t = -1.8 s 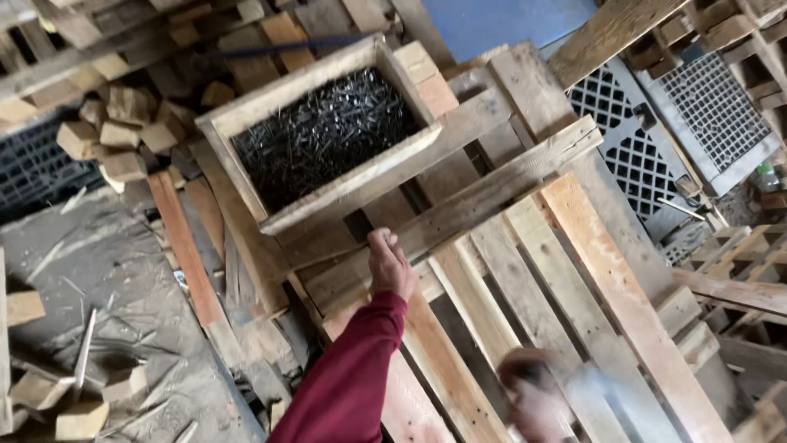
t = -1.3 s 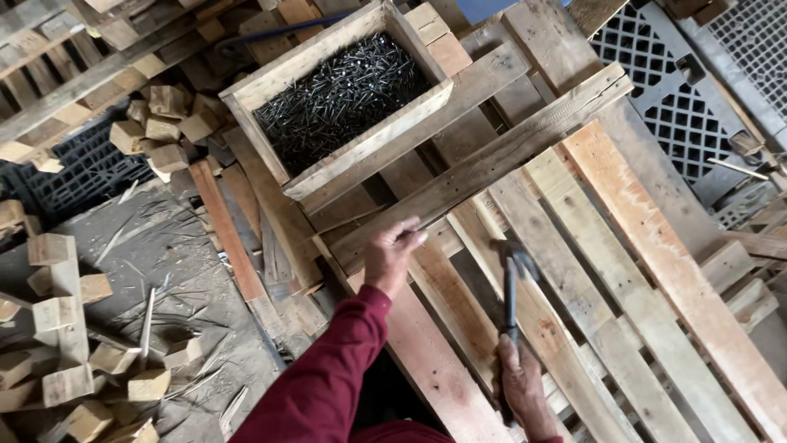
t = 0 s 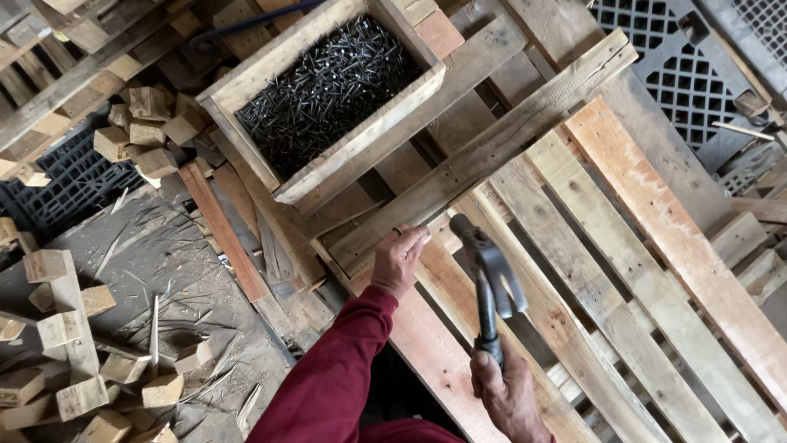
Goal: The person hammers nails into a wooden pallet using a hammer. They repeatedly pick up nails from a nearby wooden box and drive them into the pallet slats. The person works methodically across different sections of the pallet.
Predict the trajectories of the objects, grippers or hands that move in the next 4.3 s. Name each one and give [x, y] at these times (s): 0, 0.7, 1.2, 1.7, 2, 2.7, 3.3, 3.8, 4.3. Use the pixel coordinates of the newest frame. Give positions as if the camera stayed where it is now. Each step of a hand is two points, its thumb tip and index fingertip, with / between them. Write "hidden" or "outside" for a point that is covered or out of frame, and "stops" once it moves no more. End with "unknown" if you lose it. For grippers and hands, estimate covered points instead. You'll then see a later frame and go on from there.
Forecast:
claw hammer with black grip: [488, 314] [494, 294] [479, 337] [485, 335] [490, 308] [747, 380] [617, 332] [507, 267] [485, 279]
few dark nails: [412, 235] [402, 232] [391, 243] stops
left hand: [427, 230]/[430, 223] [415, 234]/[414, 220] [410, 247]/[405, 237] [415, 241]/[405, 239] stops
right hand: [479, 348]/[475, 354] [495, 332]/[494, 349] [482, 371]/[481, 382] [487, 365]/[487, 372] [502, 353]/[498, 363] [608, 342]/[574, 328] [518, 313]/[511, 309] [508, 304]/[499, 303] [489, 326]/[488, 347]

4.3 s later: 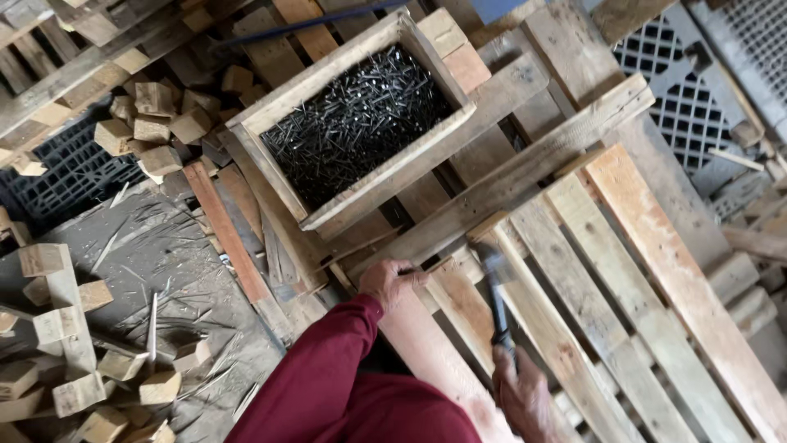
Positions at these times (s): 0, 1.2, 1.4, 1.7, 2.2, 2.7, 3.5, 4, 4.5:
claw hammer with black grip: [499, 317] [513, 283] [512, 283] [514, 281] [487, 231] [487, 231] [487, 231] [487, 231] [520, 298]
handful of dark nails: hidden hidden [324, 149] [315, 140] [319, 143] [329, 149] [314, 134] [351, 168] [428, 354]
left hand: [436, 273]/[421, 267] [345, 149]/[300, 133] [340, 155]/[321, 138] [330, 145]/[321, 144] [327, 135]/[330, 131] [334, 155]/[302, 101] [285, 113]/[316, 123] [337, 142]/[358, 160] [432, 327]/[437, 350]
right hand: [498, 359]/[495, 377] [495, 303]/[498, 309] [496, 310]/[501, 312] [499, 310]/[505, 309] [335, 133]/[334, 119] [313, 121]/[312, 125] [323, 117]/[320, 115] [393, 189]/[387, 177] [488, 363]/[519, 336]

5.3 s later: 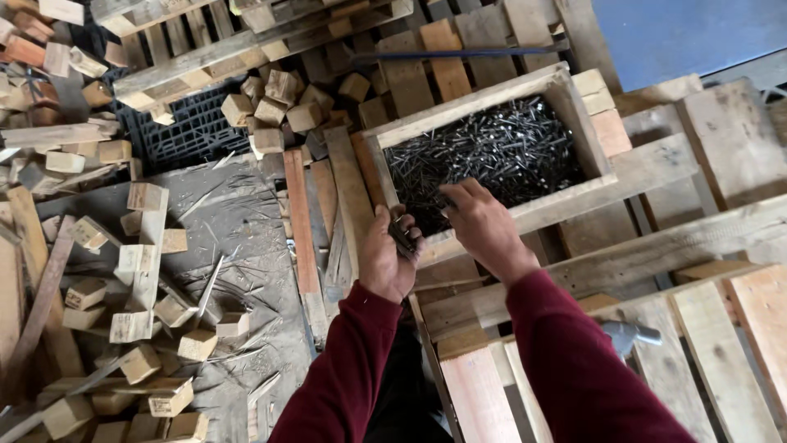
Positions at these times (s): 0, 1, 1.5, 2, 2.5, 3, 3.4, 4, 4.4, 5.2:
claw hammer with black grip: [622, 347] [622, 347] [622, 347] [622, 347] [622, 347] [596, 383] outside outside outside outside
handful of dark nails: [403, 236] [467, 157] [465, 188] [527, 329] outside [494, 362] [495, 347] [493, 344] [476, 341] [458, 322]
left hand: [378, 209]/[401, 214] [471, 104]/[482, 130] [449, 159]/[465, 153] [517, 311]/[535, 313] outside [521, 351]/[517, 341] [515, 339]/[511, 336] [521, 346]/[515, 341] [497, 324]/[488, 297] [462, 293]/[458, 282]
right hand: [440, 202]/[435, 178] [464, 150]/[463, 138] [492, 203]/[489, 191] [530, 333]/[535, 329] outside outside/[605, 439] outside outside outside outside

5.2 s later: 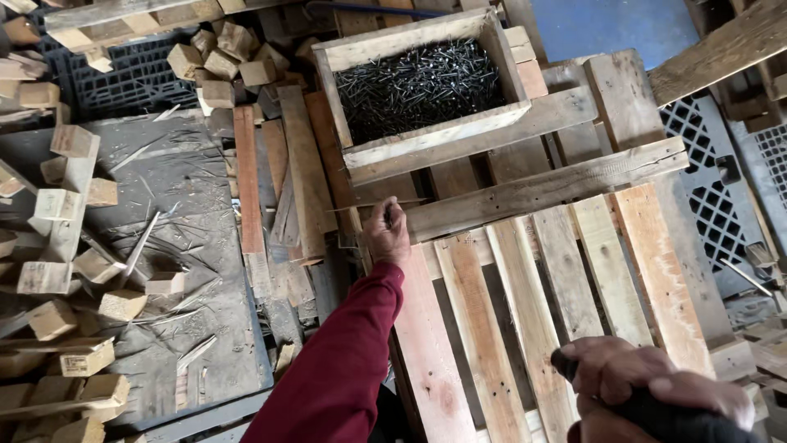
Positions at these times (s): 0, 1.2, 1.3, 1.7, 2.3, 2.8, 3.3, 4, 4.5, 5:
claw hammer with black grip: [695, 418] [489, 298] [498, 309] [454, 349] [475, 352] [660, 434] [710, 408] [461, 325] [468, 311] [500, 299]
handful of dark nails: [390, 215] [356, 262] [359, 275] [363, 266] [394, 270] [347, 265] [345, 260] [341, 263] [335, 291] [322, 316]
left hand: [393, 186]/[391, 180] [353, 240]/[353, 251] [354, 246]/[358, 260] [384, 254]/[385, 254] [415, 264]/[420, 257] [350, 244]/[355, 246] [346, 247]/[355, 255] [336, 258]/[351, 264] [324, 270]/[340, 268] [312, 289]/[326, 285]
right hand: [581, 379]/[568, 375] [481, 334]/[481, 345] [487, 353]/[485, 355] [450, 394]/[454, 397] [464, 395]/[461, 395] [529, 422]/[507, 410] [639, 422]/[600, 382] [461, 353]/[467, 361] [469, 351]/[480, 351] [504, 344]/[493, 356]

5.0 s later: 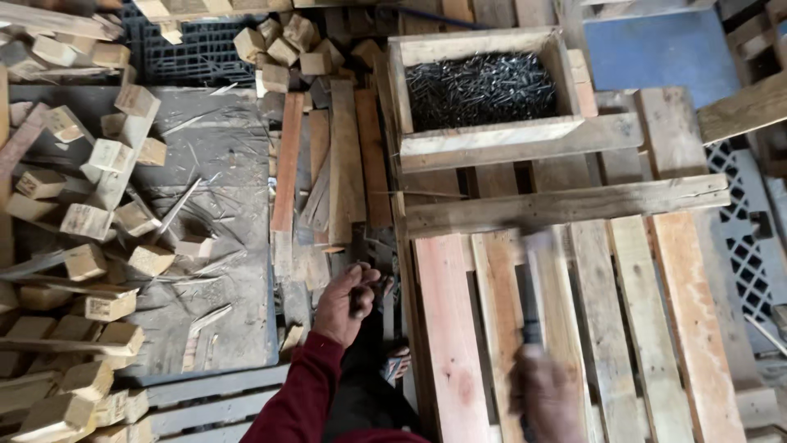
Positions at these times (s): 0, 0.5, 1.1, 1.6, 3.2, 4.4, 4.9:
claw hammer with black grip: [530, 308] [490, 321] [485, 332] [539, 344] [473, 314] [533, 309] outside
handful of dark nails: [358, 295] [392, 262] [413, 261] [417, 262] [388, 282] hidden [458, 363]
left hand: [353, 268]/[365, 267] [408, 253]/[416, 254] [435, 252]/[434, 248] [433, 254]/[435, 250] [389, 272]/[397, 278] [387, 258]/[401, 273] [464, 349]/[478, 338]
right hand: [530, 351]/[516, 362] [481, 361]/[484, 366] [474, 373]/[473, 371] [515, 393]/[504, 375] [474, 338]/[477, 355] [525, 357]/[514, 358] outside

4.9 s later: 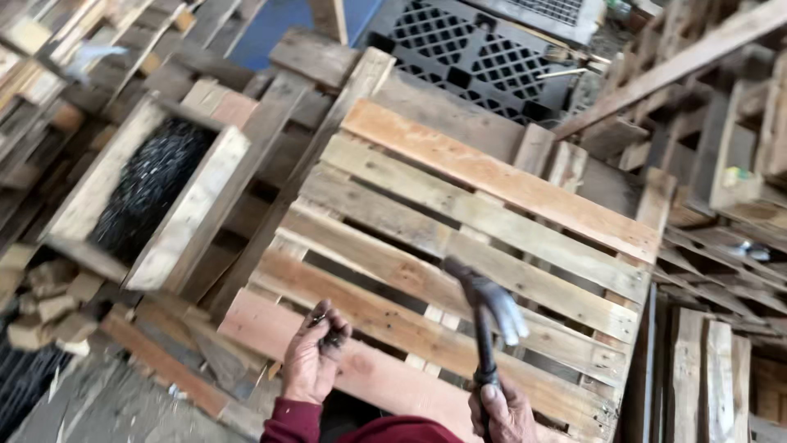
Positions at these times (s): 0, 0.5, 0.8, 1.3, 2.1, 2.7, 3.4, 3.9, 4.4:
claw hammer with black grip: [484, 345] [525, 305] [504, 314] [502, 311] [524, 323] [529, 289] [704, 324] [738, 302] [723, 358]
handful of dark nails: [332, 336] [451, 248] [472, 244] [460, 224] [482, 220] [483, 222] [464, 183] stops
left hand: [324, 324]/[327, 304] [460, 238]/[463, 239] [477, 227]/[475, 232] [464, 209]/[465, 219] [498, 222]/[497, 219] [500, 225]/[502, 221] [475, 177]/[471, 174] [470, 173]/[470, 176] [469, 177]/[472, 166]
right hand: [482, 371]/[471, 376] [520, 330]/[506, 346] [493, 333]/[483, 346] [497, 327]/[487, 341] [506, 329]/[499, 336] [521, 309]/[510, 321] [623, 280]/[607, 290] [661, 276]/[624, 281] [592, 285]/[574, 290]

